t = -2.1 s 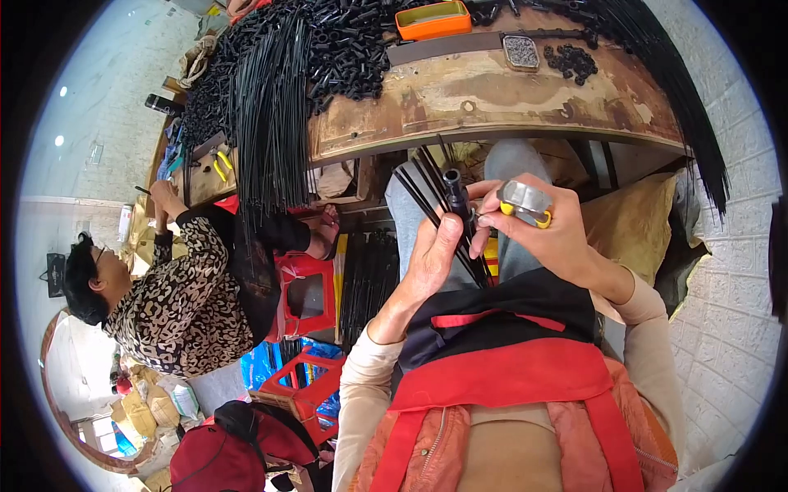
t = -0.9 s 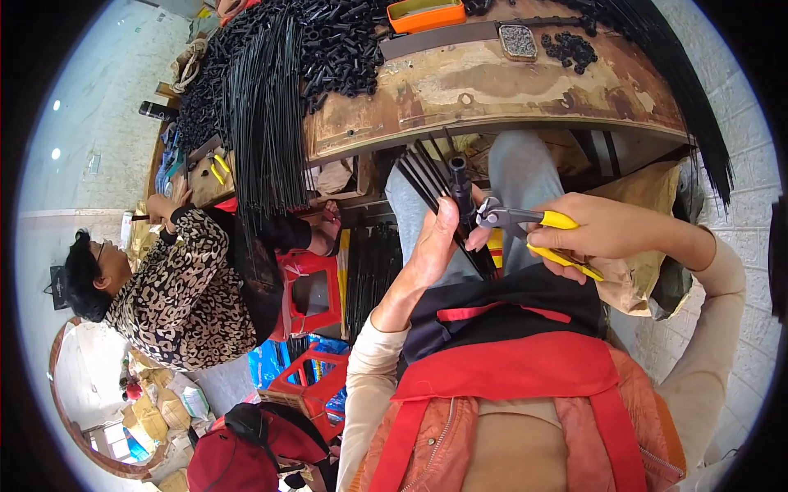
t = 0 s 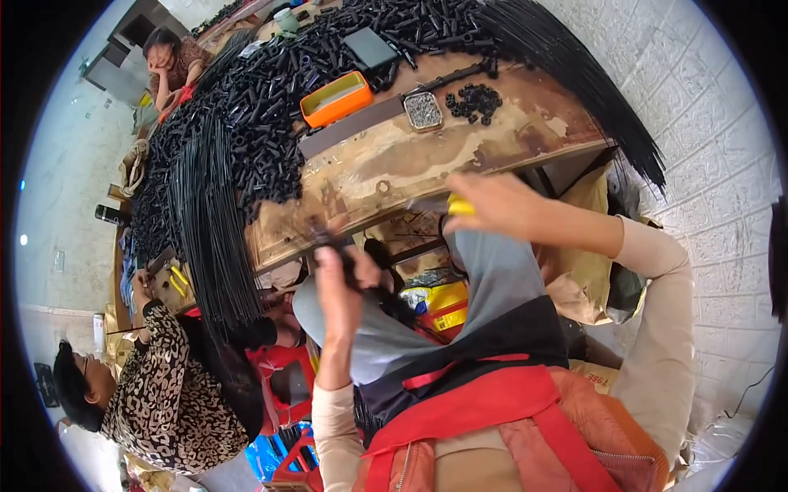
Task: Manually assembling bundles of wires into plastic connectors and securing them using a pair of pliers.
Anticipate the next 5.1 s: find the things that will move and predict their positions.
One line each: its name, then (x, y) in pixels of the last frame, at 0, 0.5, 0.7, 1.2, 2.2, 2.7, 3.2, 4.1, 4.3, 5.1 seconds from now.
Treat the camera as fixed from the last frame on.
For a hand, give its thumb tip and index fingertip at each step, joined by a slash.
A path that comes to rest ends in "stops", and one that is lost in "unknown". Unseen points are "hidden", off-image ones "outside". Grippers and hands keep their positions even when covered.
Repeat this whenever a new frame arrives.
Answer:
yellow-handled pliers: (459, 204) (484, 143) stops
black wire bundle with plastic connector: (351, 268) (441, 271) (503, 243) (428, 287) (431, 310) (448, 251) (454, 230) (464, 280) (462, 280) (481, 261)
small black plastic cap: hidden hidden hidden hidden hidden hidden hidden (485, 225) (483, 226) (506, 216)
left hand: (313, 253)/(349, 229) (263, 292)/(284, 283) (349, 275)/(373, 261) (419, 288)/(418, 264) (416, 305)/(414, 290) (443, 241)/(445, 227) (458, 225)/(446, 218) (482, 258)/(484, 230) (481, 253)/(484, 230) (491, 234)/(498, 228)
right hand: (455, 229)/(456, 193) (503, 295)/(493, 269) (583, 243)/(596, 207) (431, 296)/(427, 273) (438, 300)/(441, 272) (465, 198)/(463, 187) (490, 128)/(490, 118) (500, 226)/(494, 218) (500, 228)/(494, 219) (512, 238)/(522, 215)

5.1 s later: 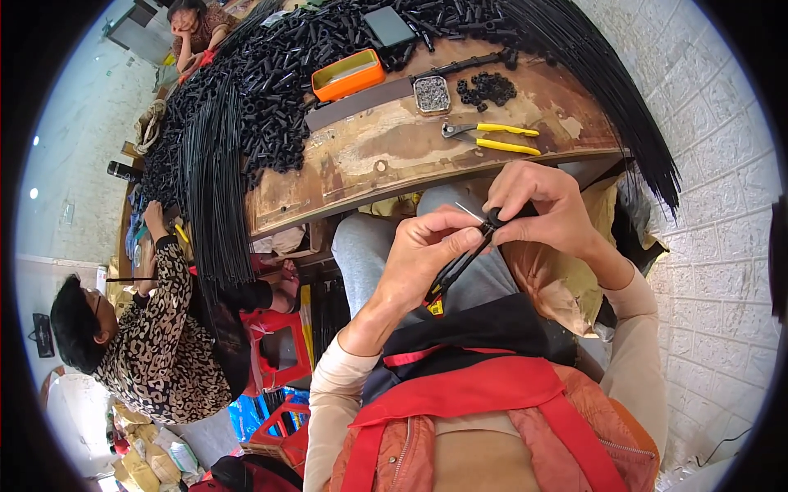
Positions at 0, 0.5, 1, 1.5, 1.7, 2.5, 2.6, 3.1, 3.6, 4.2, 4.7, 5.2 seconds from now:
yellow-handled pliers: (488, 135) (488, 135) (488, 135) (488, 135) (488, 135) (488, 135) (488, 135) (488, 135) (502, 149) (432, 165) (366, 185) (379, 283)
black wire bundle with plastic connector: (461, 261) (442, 269) (405, 295) (418, 300) (391, 305) (367, 273) (364, 273) (374, 257) (388, 272) (341, 277) (336, 288) (324, 338)
small black plastic cap: (494, 218) (467, 225) (415, 257) (436, 233) (386, 236) (314, 219) (311, 217) (333, 211) (379, 219) (330, 258) (323, 273) (337, 285)
left hand: (476, 234)/(485, 228) (453, 242)/(458, 233) (407, 261)/(422, 255) (383, 286)/(390, 274) (371, 304)/(363, 288) (324, 236)/(323, 208) (325, 231)/(325, 205) (345, 216)/(340, 190) (391, 227)/(397, 205) (356, 253)/(341, 247) (340, 275)/(329, 260) (312, 320)/(294, 289)
right hand: (497, 241)/(510, 218) (476, 248)/(484, 227) (427, 275)/(428, 258) (472, 202)/(473, 201) (443, 212)/(428, 210) (368, 269)/(374, 264) (364, 266)/(369, 261) (372, 256)/(386, 250) (516, 164)/(521, 133) (414, 178)/(409, 156) (370, 207)/(394, 195) (382, 274)/(338, 256)

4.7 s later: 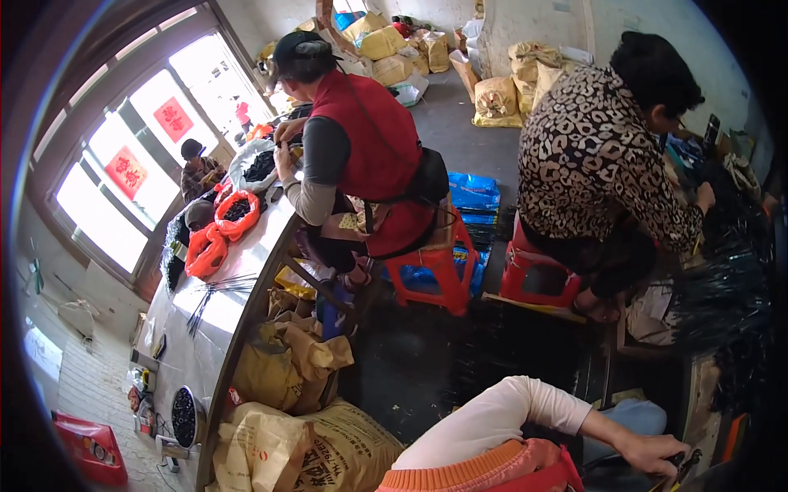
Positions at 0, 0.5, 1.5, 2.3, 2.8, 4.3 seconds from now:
yellow-handled pliers: (685, 470) (648, 489) outside outside outside hidden
black wire bundle with plastic connector: (662, 462) (650, 459) outside outside outside (658, 490)
small black plastic cap: (676, 459) (668, 471) outside outside outside (677, 475)
left hand: (672, 475)/(680, 465) (666, 457)/(685, 445) outside outside outside (673, 489)/(672, 489)
right hand: (677, 476)/(666, 483) (647, 488)/(675, 465) outside outside outside unknown

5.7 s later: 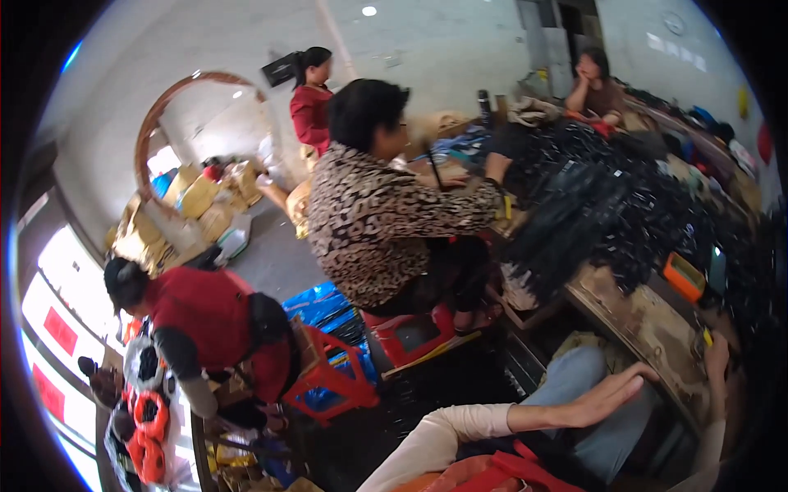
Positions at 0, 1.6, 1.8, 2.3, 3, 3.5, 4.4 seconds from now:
yellow-handled pliers: (705, 337) (700, 382) (699, 382) (695, 373) (691, 378) (692, 373) (672, 405)
left hand: (643, 382)/(654, 383) (650, 364)/(658, 375) (649, 363)/(658, 373) (653, 362)/(661, 369) (650, 370)/(660, 372) (652, 367)/(662, 368) (652, 361)/(645, 390)
right hand: (712, 346)/(715, 336) (662, 390)/(663, 387) (659, 389)/(660, 386) (660, 384)/(655, 382) (656, 387)/(651, 385) (656, 385)/(652, 383) (654, 422)/(651, 411)

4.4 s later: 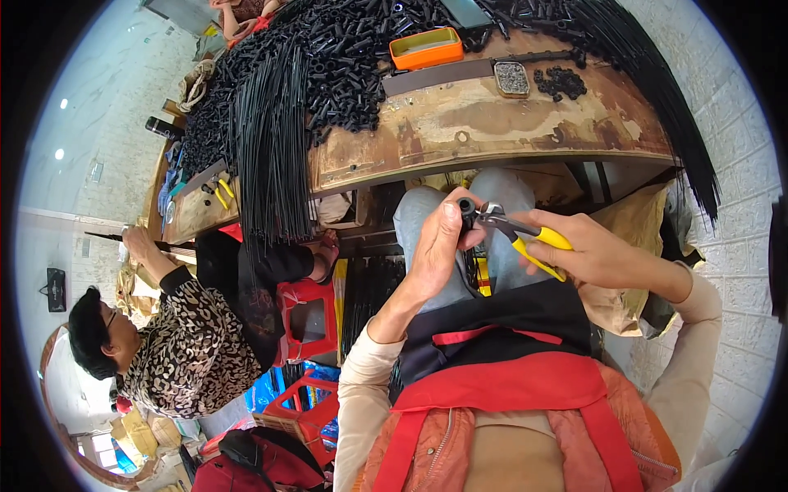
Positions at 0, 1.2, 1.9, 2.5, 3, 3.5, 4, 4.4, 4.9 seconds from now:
yellow-handled pliers: (526, 237) (531, 235) (584, 120) stops
black wire bundle with plastic connector: (469, 258) (480, 263) (370, 332) hidden hidden hidden hidden hidden hidden
bunch of loose black wires: hidden hidden hidden hidden hidden (653, 57) (661, 41) (650, 18) outside
left hand: (447, 202)/(483, 219) (459, 213)/(485, 231) (364, 267)/(356, 254) (386, 268)/(381, 261) (427, 234)/(433, 226) (432, 240)/(438, 233) (434, 250)/(439, 244) (449, 252)/(456, 244) (505, 167)/(521, 157)
right hand: (530, 250)/(517, 231) (539, 251)/(523, 230) (587, 127)/(582, 106) (645, 110)/(648, 106) (629, 70)/(634, 69) (642, 58)/(647, 59) (652, 37)/(652, 38) (647, 17)/(650, 16) outside

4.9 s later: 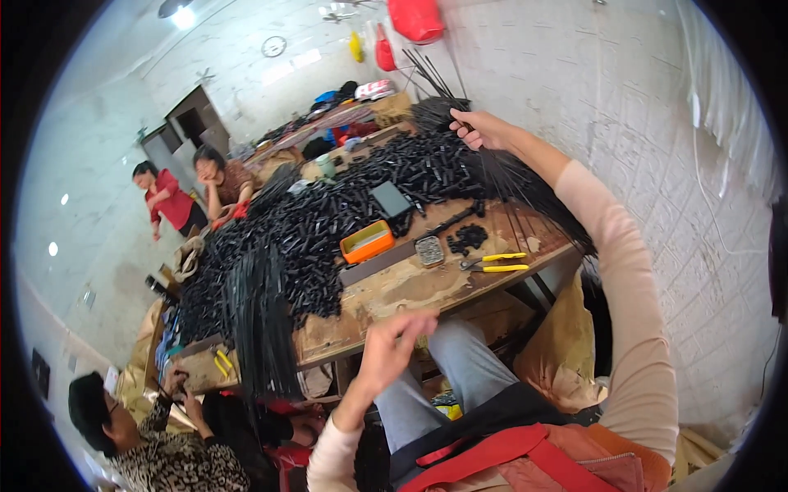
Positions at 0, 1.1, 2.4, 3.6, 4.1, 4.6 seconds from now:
bunch of loose black wires: (469, 127) (290, 309) (322, 289) (343, 310) (372, 276) (334, 282)
left hand: (420, 322)/(430, 312) (286, 290)/(303, 293) (333, 301)/(348, 301) (370, 335)/(368, 306) (397, 300)/(403, 278) (344, 274)/(347, 257)
right hand: (449, 112)/(455, 128) (326, 156)/(331, 183) (340, 171)/(343, 197) (545, 184)/(545, 175) (560, 150)/(559, 148) (459, 132)/(456, 129)

